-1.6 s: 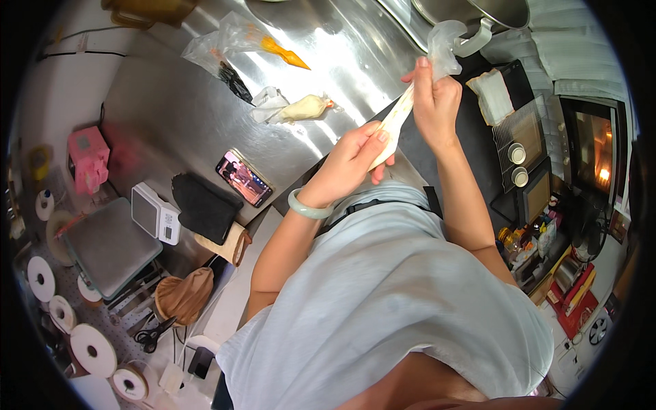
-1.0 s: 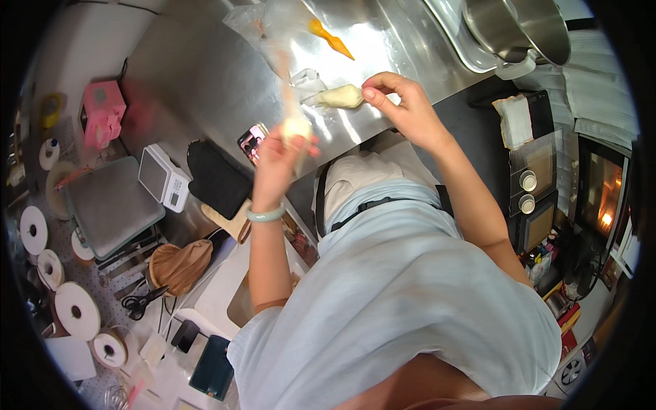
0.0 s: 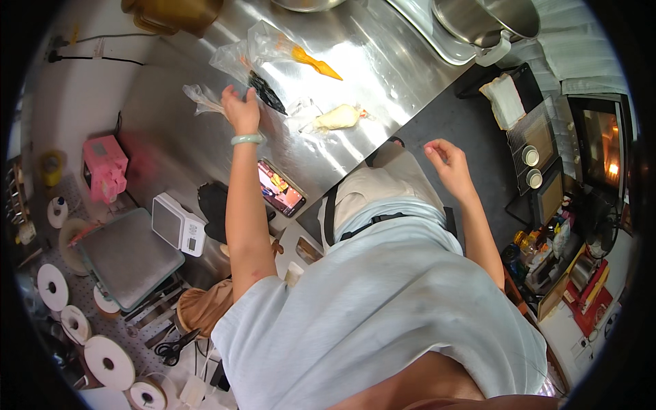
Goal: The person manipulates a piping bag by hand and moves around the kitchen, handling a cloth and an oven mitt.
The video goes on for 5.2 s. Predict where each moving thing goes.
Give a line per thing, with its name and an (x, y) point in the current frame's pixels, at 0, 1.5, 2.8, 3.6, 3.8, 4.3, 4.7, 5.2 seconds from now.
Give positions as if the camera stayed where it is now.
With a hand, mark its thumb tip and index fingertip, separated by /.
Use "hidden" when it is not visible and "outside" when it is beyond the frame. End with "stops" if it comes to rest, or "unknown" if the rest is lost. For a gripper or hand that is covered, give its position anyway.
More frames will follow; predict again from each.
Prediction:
cream piping bag with clear top: (217, 105) (234, 117) stops
orange piping bag: (312, 61) (280, 56) (262, 72) stops
black oven mitt: (213, 208) (213, 208) (213, 208) (242, 246) (231, 238) stops
tan oven mitt: (262, 254) (262, 254) (254, 253) (244, 221) stops
left hand: (254, 91)/(231, 90) (292, 65)/(282, 67) (239, 252)/(227, 252) (266, 273)/(250, 263) (276, 268)/(248, 256) (271, 214)/(246, 196) (289, 138)/(281, 115) (321, 136)/(318, 112)
right hand: (429, 149)/(429, 150) (456, 161)/(455, 160) unknown

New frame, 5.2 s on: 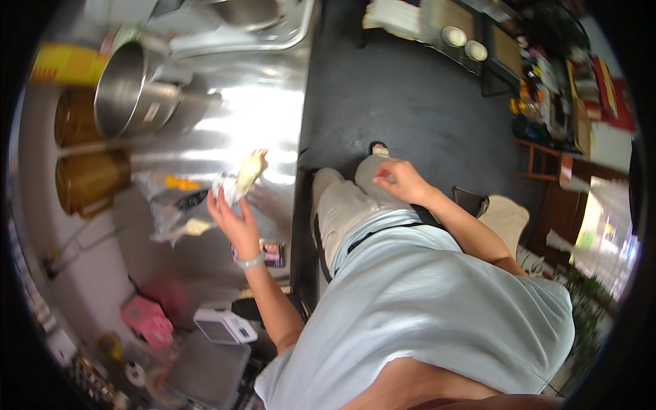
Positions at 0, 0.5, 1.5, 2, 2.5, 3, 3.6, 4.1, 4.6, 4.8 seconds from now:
left hand: (240, 200)/(222, 187) (358, 152)/(339, 128) (463, 48)/(465, 28) (416, 57)/(407, 48) (420, 141)/(411, 142) (450, 125)/(441, 128) (445, 115)/(437, 118) stops
right hand: (378, 180)/(381, 176) (459, 181)/(461, 183) (475, 191)/(477, 196) (486, 120)/(485, 123) (469, 88)/(469, 88) (465, 82)/(465, 83) (469, 78)/(468, 80) (481, 54)/(484, 51) (478, 52)/(482, 48) (474, 52)/(479, 47)

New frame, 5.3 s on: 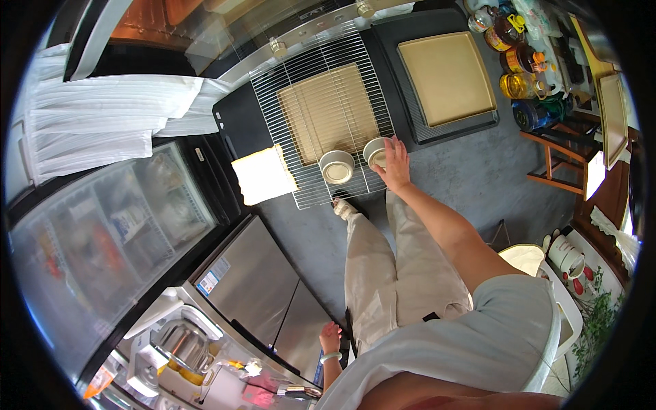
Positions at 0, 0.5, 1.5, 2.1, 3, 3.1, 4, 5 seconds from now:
left hand: (336, 325)/(334, 322) (313, 322)/(302, 318) (352, 337)/(346, 339) (407, 340)/(410, 339) (363, 361)/(367, 362) (373, 353)/(376, 354) (356, 360)/(357, 359) (361, 354)/(364, 352)
right hand: (377, 166)/(387, 141) (435, 199)/(440, 184) (432, 198)/(431, 190) (331, 281)/(321, 273) (252, 379)/(251, 379) (245, 387)/(243, 387) (99, 347)/(100, 344) (215, 382)/(211, 383)

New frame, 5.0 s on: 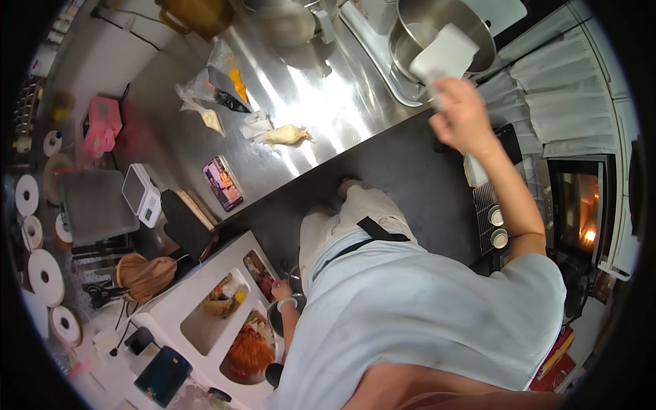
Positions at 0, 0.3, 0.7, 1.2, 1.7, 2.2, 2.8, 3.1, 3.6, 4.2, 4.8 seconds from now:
cream piping bag with nozzle: (284, 135) (284, 135) (284, 135) (284, 135) (284, 135) (284, 135) (268, 134) (278, 121) (295, 100) (314, 78) (340, 91)
white wiping cloth: (444, 57) (368, 117) (354, 125) (309, 67) (315, 104) (358, 121) (263, 132) (264, 136) (282, 120) (309, 70) (274, 151)
left hand: (284, 279)/(281, 279) (278, 283)/(273, 280) (311, 303)/(309, 301) (312, 309)/(306, 308) (326, 305)/(323, 306) (320, 297)/(316, 296) (315, 299)/(313, 297) (331, 304)/(330, 303) (325, 301)/(323, 300) (322, 296)/(320, 296) (336, 305)/(334, 305)
right hand: (445, 108)/(441, 95) (358, 146)/(359, 140) (340, 140)/(338, 113) (292, 79)/(296, 56) (310, 120)/(299, 101) (353, 132)/(344, 114) (276, 141)/(264, 116) (272, 145)/(255, 132) (291, 121)/(279, 115) (318, 85)/(304, 73) (272, 183)/(262, 155)

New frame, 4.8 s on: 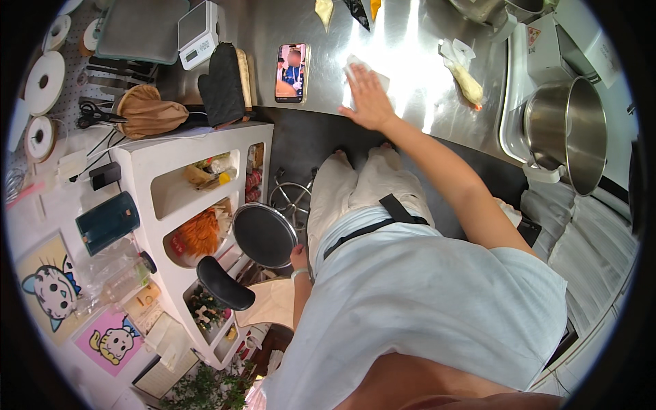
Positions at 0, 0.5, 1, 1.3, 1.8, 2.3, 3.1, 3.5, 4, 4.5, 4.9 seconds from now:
black oven mitt: (222, 85) (222, 85) (222, 85) (222, 85) (222, 85) (229, 84) (225, 86) (225, 86) (235, 85) stops
tan oven mitt: (244, 80) (244, 80) (244, 80) (244, 80) (244, 80) (250, 76) (253, 84) (254, 87) (264, 87) stops
white wiping cloth: (366, 80) (351, 103) (455, 132) (450, 130) (363, 111) (274, 122) hidden hidden (339, 90) (359, 97) (358, 97)
left hand: (305, 245)/(302, 242) (294, 233)/(292, 231) (298, 213)/(293, 210) (275, 187)/(267, 181) (217, 122)/(200, 119) (221, 117)/(223, 114) (222, 120)/(227, 117) (220, 114)/(224, 112) (221, 113)/(221, 115) (199, 66)/(182, 69) (202, 55)/(198, 56)
right hand: (341, 107)/(351, 74) (341, 140)/(340, 109) (426, 146)/(442, 120) (419, 142)/(440, 118) (368, 136)/(359, 119) (266, 123)/(270, 115) (244, 127)/(245, 123) (286, 109)/(300, 98) (330, 95)/(348, 81) (346, 105)/(364, 81) (343, 110)/(360, 83)

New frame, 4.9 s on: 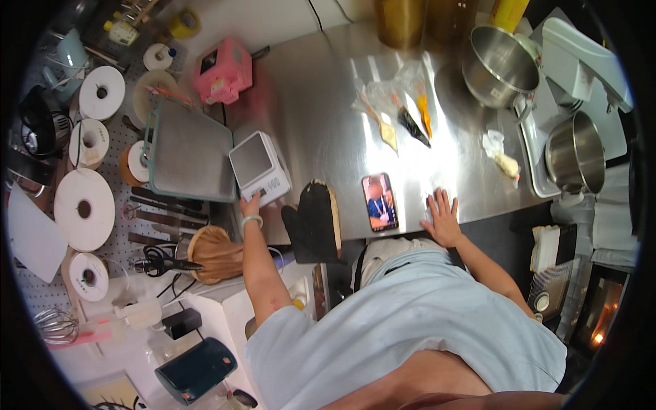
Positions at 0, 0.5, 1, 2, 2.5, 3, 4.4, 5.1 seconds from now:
white wiping cloth: (435, 208) (437, 211) (454, 192) hidden hidden hidden (435, 212) (472, 272)
left hand: (258, 190)/(251, 190) (260, 193)/(255, 188) (251, 188)/(241, 181) unknown
right hand: (425, 222)/(433, 196) (446, 213)/(440, 204) (453, 200)/(453, 189) (451, 202)/(453, 196) (453, 208)/(456, 202) (454, 213)/(457, 196) (437, 219)/(439, 204) (478, 277)/(475, 268)

